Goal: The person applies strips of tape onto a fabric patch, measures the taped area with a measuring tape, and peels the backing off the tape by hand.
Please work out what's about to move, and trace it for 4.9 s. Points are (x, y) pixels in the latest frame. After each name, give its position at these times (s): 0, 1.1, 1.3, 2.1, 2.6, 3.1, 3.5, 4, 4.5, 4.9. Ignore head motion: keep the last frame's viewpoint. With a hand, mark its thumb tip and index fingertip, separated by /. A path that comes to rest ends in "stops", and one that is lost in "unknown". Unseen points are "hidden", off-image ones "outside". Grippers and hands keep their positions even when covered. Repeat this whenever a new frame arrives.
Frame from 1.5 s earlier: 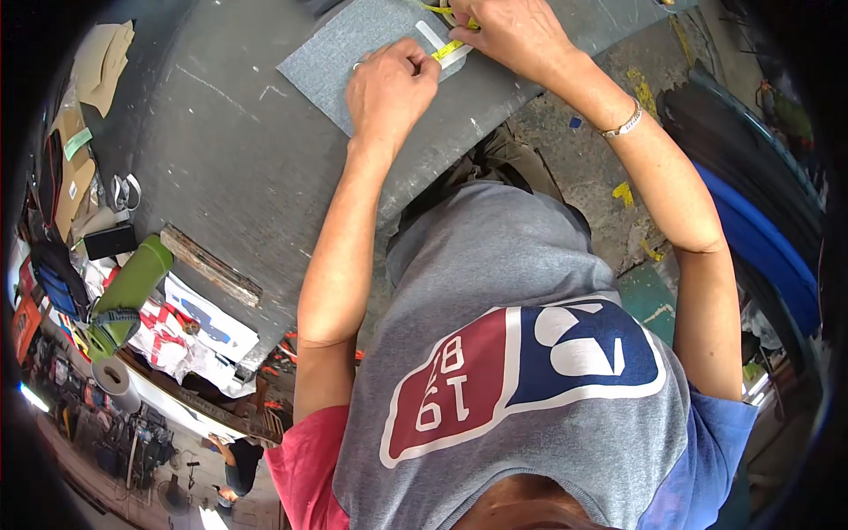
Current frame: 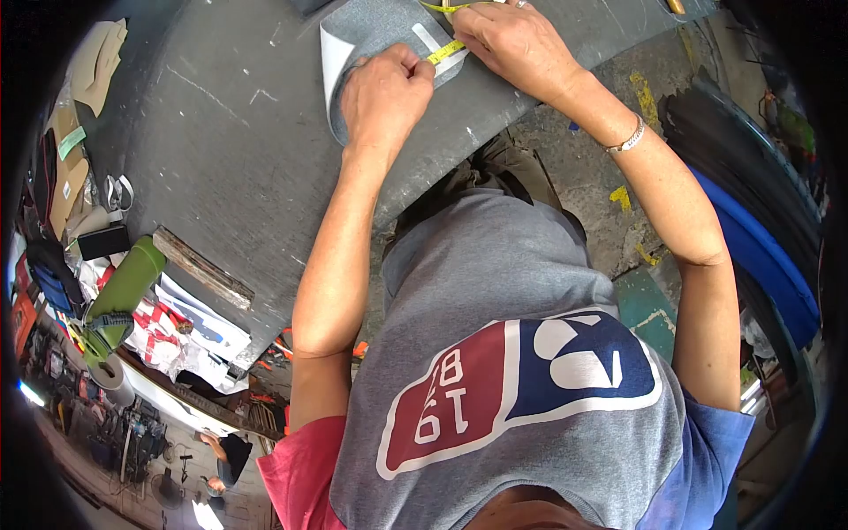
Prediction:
yellow measuring tape: (448, 49) outside stops
roll of double-sided tape: hidden (480, 9) (480, 9) (480, 9) (471, 13) (483, 12) (500, 18) (497, 18) (491, 22) (494, 28)
utility knife: hidden hidden hidden hidden (480, 21) (508, 24) (480, 106) (483, 100) stops
left hand: (422, 66)/(414, 74) (224, 51)/(250, 30) (253, 75)/(258, 63) (427, 45)/(434, 35) (441, 39)/(442, 35) (461, 58)/(456, 48) (460, 51)/(459, 49) (468, 52)/(462, 45) (466, 56)/(460, 49) (481, 67)/(473, 64)
right hand: (470, 36)/(478, 34) outside outside outside (472, 32)/(487, 19) (487, 29)/(504, 14) (477, 116)/(478, 91) (476, 104)/(478, 77) stops

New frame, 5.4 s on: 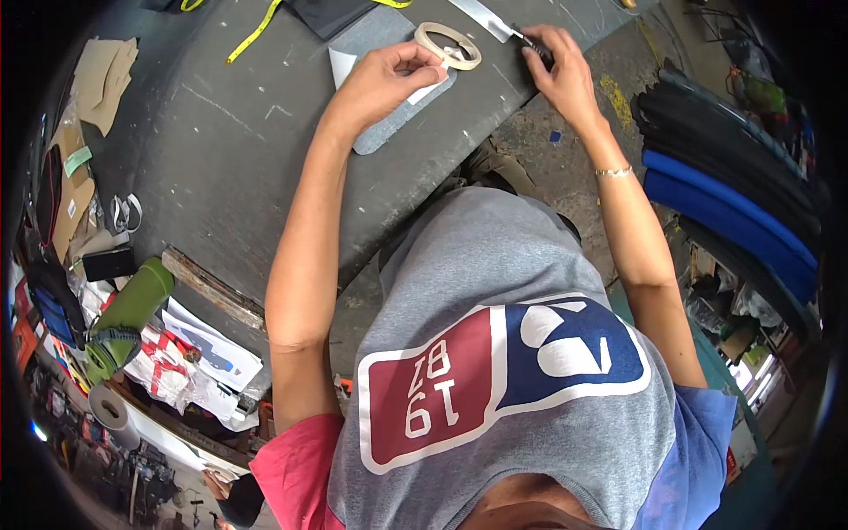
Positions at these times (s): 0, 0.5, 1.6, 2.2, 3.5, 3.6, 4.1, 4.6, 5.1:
roll of double-sided tape: (448, 46) (425, 42) (435, 76) (446, 46) (433, 81) (429, 82) (449, 80) (454, 73) (425, 146)
left hand: (444, 73)/(439, 71) (384, 75)/(373, 70) (382, 88)/(379, 80) (395, 84)/(394, 71) (380, 100)/(379, 76) (380, 98)/(380, 73) (375, 100)/(366, 77) (380, 81)/(367, 66) (380, 84)/(369, 87)
right hand: (529, 49)/(528, 30) (439, 70)/(440, 56) (436, 58)/(404, 59) (421, 70)/(433, 66) (430, 77)/(408, 64) (419, 79)/(396, 69) (423, 79)/(410, 79) (426, 78)/(413, 82) (432, 140)/(429, 127)

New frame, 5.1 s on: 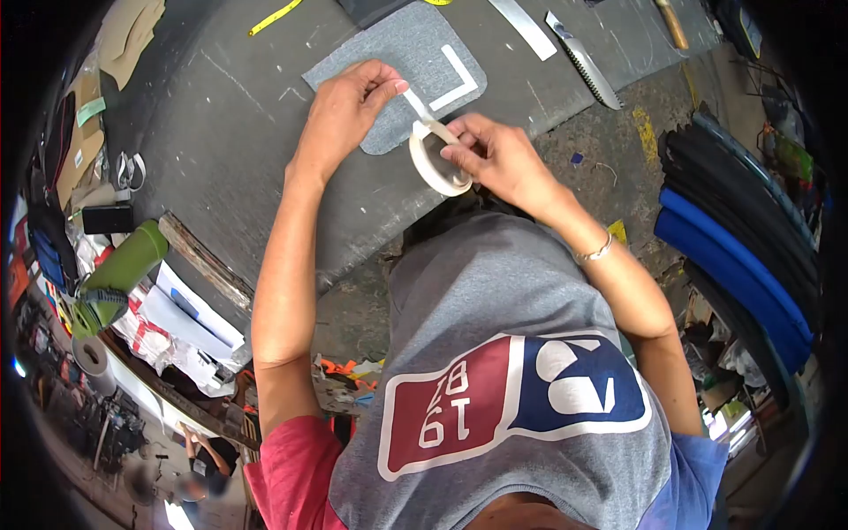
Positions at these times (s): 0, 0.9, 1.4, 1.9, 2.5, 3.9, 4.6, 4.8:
roll of double-sided tape: (440, 158) (462, 158) (449, 158) (463, 150) (463, 138) (450, 136) hidden hidden
left hand: (403, 84)/(391, 84) (409, 91)/(406, 96) (388, 95)/(408, 101) (387, 97)/(404, 97) (383, 91)/(386, 92) (410, 89)/(408, 88) (409, 86)/(403, 82) (409, 84)/(402, 81)
right hand: (448, 154)/(449, 138) (445, 149)/(438, 139) (452, 140)/(447, 119) (462, 145)/(452, 119) (469, 156)/(456, 125) (474, 161)/(449, 123) (453, 150)/(444, 121) (448, 149)/(441, 120)

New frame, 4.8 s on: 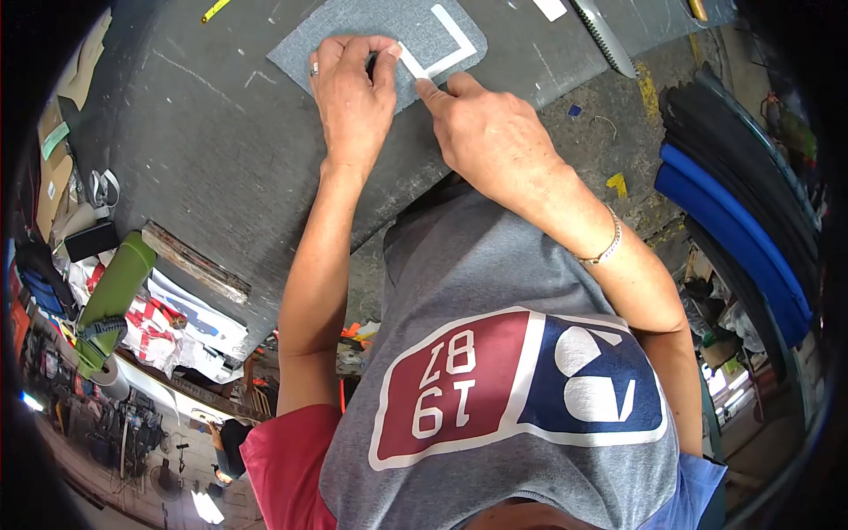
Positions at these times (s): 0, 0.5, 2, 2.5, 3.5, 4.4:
left hand: (396, 51)/(387, 48) (393, 49)/(384, 44) (392, 51)/(385, 47) (392, 50)/(385, 46) (401, 51)/(363, 27) (442, 91)/(404, 94)
right hand: (448, 125)/(438, 92) (440, 116)/(435, 94) (441, 111)/(432, 87) (439, 111)/(435, 91) (436, 113)/(439, 97) (474, 146)/(469, 68)

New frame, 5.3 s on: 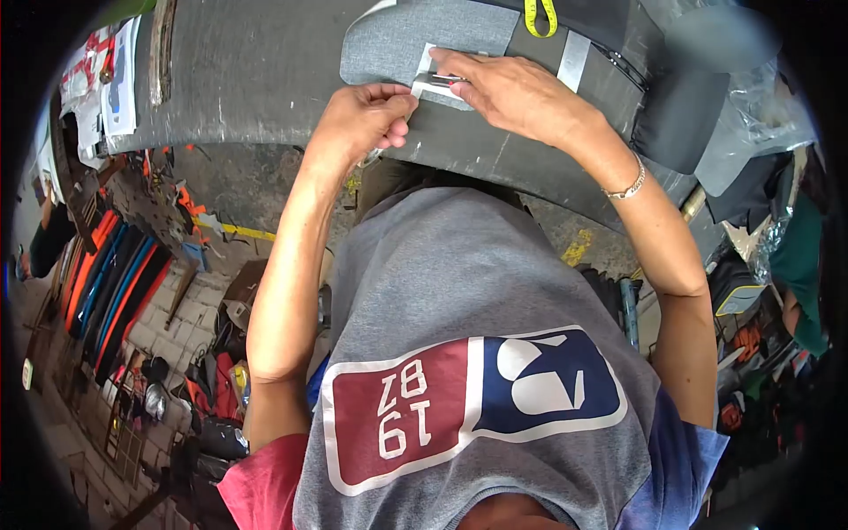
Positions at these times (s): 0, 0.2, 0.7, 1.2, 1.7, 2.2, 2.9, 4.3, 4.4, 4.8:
roll of double-sided tape: (372, 152) (371, 155) (408, 159) (481, 143) (475, 125) (450, 121) hidden hidden hidden hidden
utility knife: (450, 82) (446, 85) (447, 96) (621, 98) stops
left hand: (413, 94)/(411, 99) (416, 96)/(412, 99) (436, 108)/(434, 110) (460, 126)/(454, 97) (420, 72)/(412, 61) (426, 78)/(420, 63) (427, 38)/(425, 40) (431, 39)/(411, 36) stops
right hand: (462, 86)/(449, 66) (459, 90)/(448, 69) (456, 102)/(446, 83) (522, 112)/(525, 101) (474, 155)/(485, 142) (453, 157)/(474, 138) (521, 83)/(531, 83) (512, 80)/(518, 76) stops

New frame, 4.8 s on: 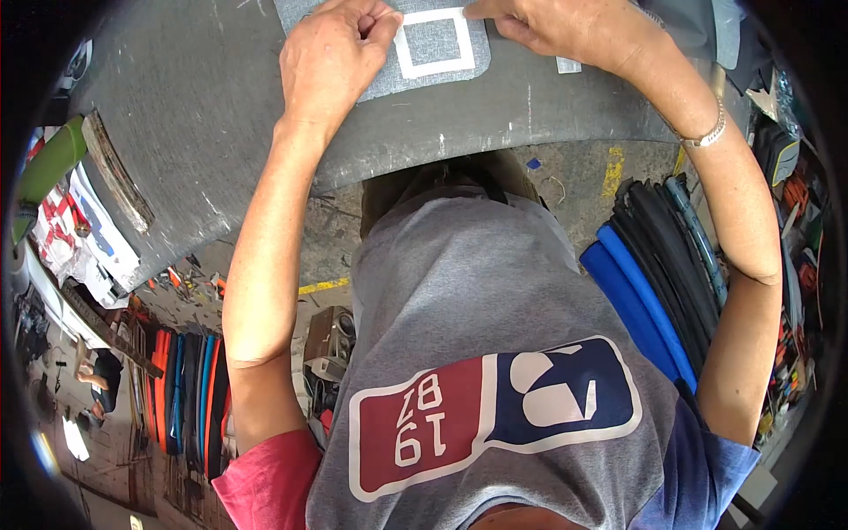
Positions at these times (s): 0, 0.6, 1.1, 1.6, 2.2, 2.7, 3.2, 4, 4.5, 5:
left hand: (392, 18)/(370, 25) (388, 21)/(368, 26) (389, 21)/(370, 26) (398, 16)/outside (393, 18)/outside outside outside (396, 55)/(390, 59) stops
right hand: (506, 24)/(509, 18) (503, 21)/(511, 18) (499, 20)/(508, 17) (498, 25)/outside outside unknown

